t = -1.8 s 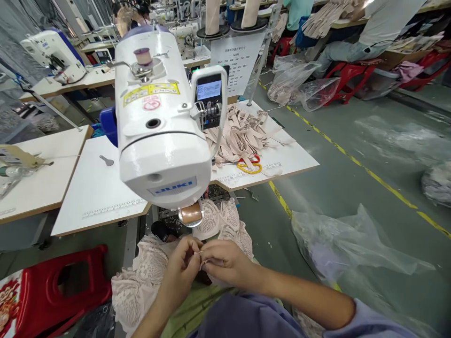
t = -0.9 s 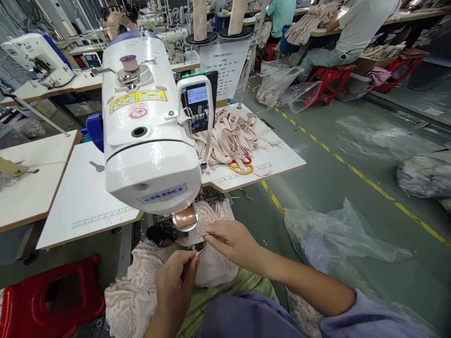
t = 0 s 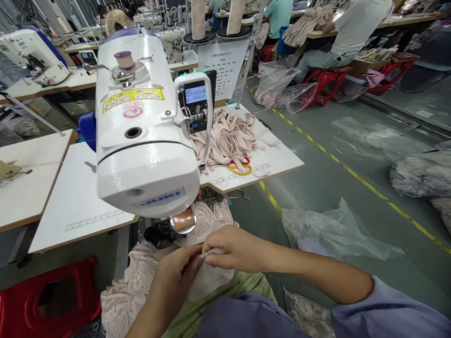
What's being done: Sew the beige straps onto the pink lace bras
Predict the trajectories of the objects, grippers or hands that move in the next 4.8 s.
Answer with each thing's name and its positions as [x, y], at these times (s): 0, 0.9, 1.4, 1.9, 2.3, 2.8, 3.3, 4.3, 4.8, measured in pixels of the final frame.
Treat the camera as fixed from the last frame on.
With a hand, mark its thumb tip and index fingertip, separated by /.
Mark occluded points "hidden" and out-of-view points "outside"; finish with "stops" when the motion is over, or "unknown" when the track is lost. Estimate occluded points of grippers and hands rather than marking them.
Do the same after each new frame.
pink lace bra: [210, 268] [206, 246] [199, 244] [211, 236] [216, 234] [218, 234] [217, 233] [169, 286] [201, 268]
beige strap: [205, 253] [187, 220] [190, 220] hidden hidden hidden hidden [153, 260] [176, 257]
left hand: [199, 256]/[204, 255] [170, 239]/[182, 223] [163, 236]/[182, 222] [180, 234]/[184, 221] [190, 234]/[184, 221] [190, 234]/[184, 222] [177, 234]/[181, 223] [137, 280]/[150, 281] [164, 259]/[172, 264]
right hand: [207, 259]/[203, 261] [189, 217]/[195, 224] [194, 223]/[190, 213] [193, 212]/[181, 203] [190, 207]/[178, 202] [192, 206]/[180, 201] [193, 206]/[181, 195] [148, 315]/[144, 274] [173, 267]/[170, 268]

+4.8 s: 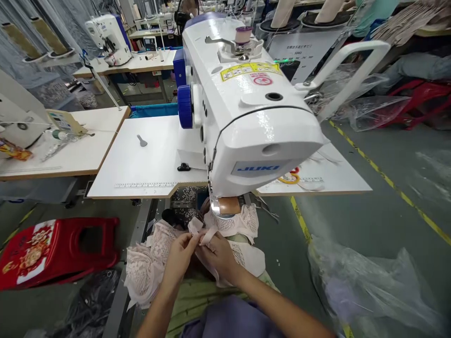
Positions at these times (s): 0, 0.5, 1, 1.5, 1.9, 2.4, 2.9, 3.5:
pink lace bra: [229, 253] [232, 257] [247, 251] [242, 254] [239, 263] [233, 260] [235, 260] [236, 249]
red and yellow scissors: [289, 176] [289, 176] [283, 168] [285, 182] [258, 258] [246, 255] [236, 256] [265, 239]
beige strap: [206, 236] [211, 233] [221, 229] [220, 234] [216, 250] [216, 239] [214, 242] [207, 233]
left hand: [196, 233]/[200, 241] [208, 235]/[212, 240] [221, 236]/[214, 250] [219, 235]/[218, 242] [215, 231]/[220, 244] [215, 232]/[218, 245] [215, 232]/[217, 242] [208, 228]/[208, 227]
right hand: [201, 243]/[198, 244] [211, 235]/[206, 231] [290, 173]/[279, 166] [295, 186]/[293, 170] [267, 268]/[258, 248] [251, 263]/[241, 246] [242, 267]/[234, 243] [267, 236]/[261, 225]

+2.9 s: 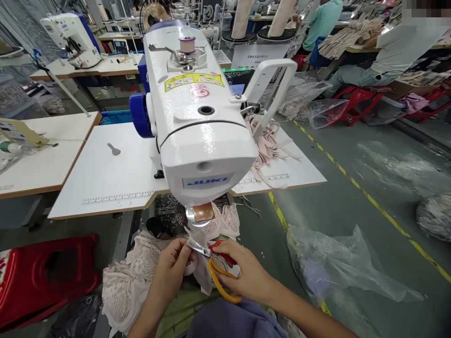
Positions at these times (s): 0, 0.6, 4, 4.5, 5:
pink lace bra: [211, 269] [213, 258] [213, 234] [217, 237] [221, 255]
red and yellow scissors: [215, 263] [242, 241] hidden hidden [249, 173]
beige strap: [190, 253] [184, 244] hidden hidden [244, 261]
left hand: [190, 243]/[194, 252] [184, 239]/[184, 238] [190, 221]/[196, 216] [190, 220]/[194, 215] [209, 258]/[210, 253]
right hand: [220, 274]/[211, 251] [242, 238]/[236, 228] unknown

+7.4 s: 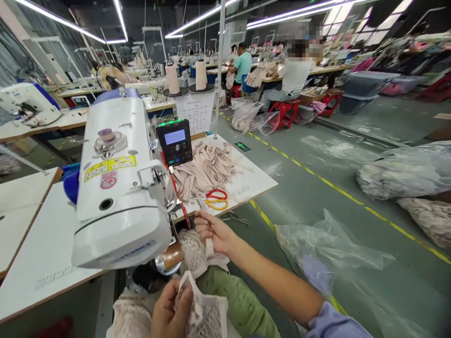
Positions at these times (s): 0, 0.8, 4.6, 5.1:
pink lace bra: [202, 305] [202, 321] [186, 276] [187, 273]
beige strap: [209, 239] [204, 269] hidden hidden
left hand: [191, 287]/[194, 293] [186, 294]/[189, 310] [164, 275]/[170, 270] [162, 281]/[157, 264]
right hand: [196, 207]/[199, 218] [200, 272]/[199, 279] [171, 228]/[169, 228] [173, 228]/[175, 229]

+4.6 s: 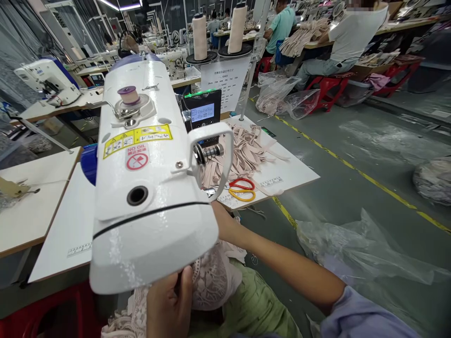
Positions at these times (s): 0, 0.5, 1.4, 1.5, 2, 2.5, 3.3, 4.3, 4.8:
pink lace bra: [214, 272] [214, 269] [225, 266] [227, 265] [228, 261] [212, 268] [203, 269] [232, 295] [215, 293]
beige strap: hidden hidden hidden hidden hidden hidden hidden [214, 292] [118, 305]
left hand: [189, 268]/[194, 262] [185, 273]/[179, 253] [208, 266]/[203, 245] [208, 266]/[203, 245] [208, 265]/[202, 244] [176, 253]/[180, 243] [152, 258]/[164, 252] [194, 280]/[215, 281] unknown

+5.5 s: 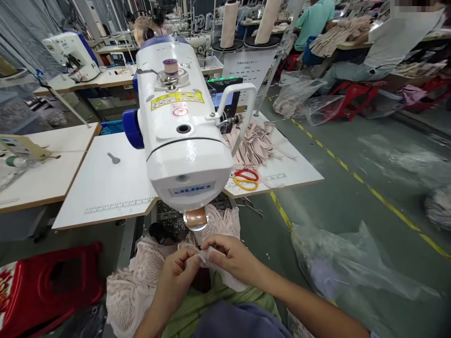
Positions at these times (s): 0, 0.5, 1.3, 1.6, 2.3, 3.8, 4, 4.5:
pink lace bra: [215, 253] [215, 245] [196, 256] [187, 259] [189, 249] [196, 246] [193, 245] [198, 247]
beige strap: [201, 254] [204, 271] [208, 301] [229, 233] [203, 246] [212, 251] [208, 258] [216, 254]
left hand: [201, 256]/[199, 267] [215, 269]/[217, 266] [211, 264]/[207, 284] [181, 254]/[183, 252] [202, 249]/[200, 241] [210, 253]/[206, 243] [206, 252]/[205, 243] [214, 256]/[213, 246]
right hand: [205, 253]/[201, 251] [219, 229]/[220, 237] [209, 278]/[205, 267] [253, 220]/[258, 220] [210, 252]/[203, 252] [214, 254]/[213, 258] [219, 249]/[213, 250] [224, 255]/[221, 250]

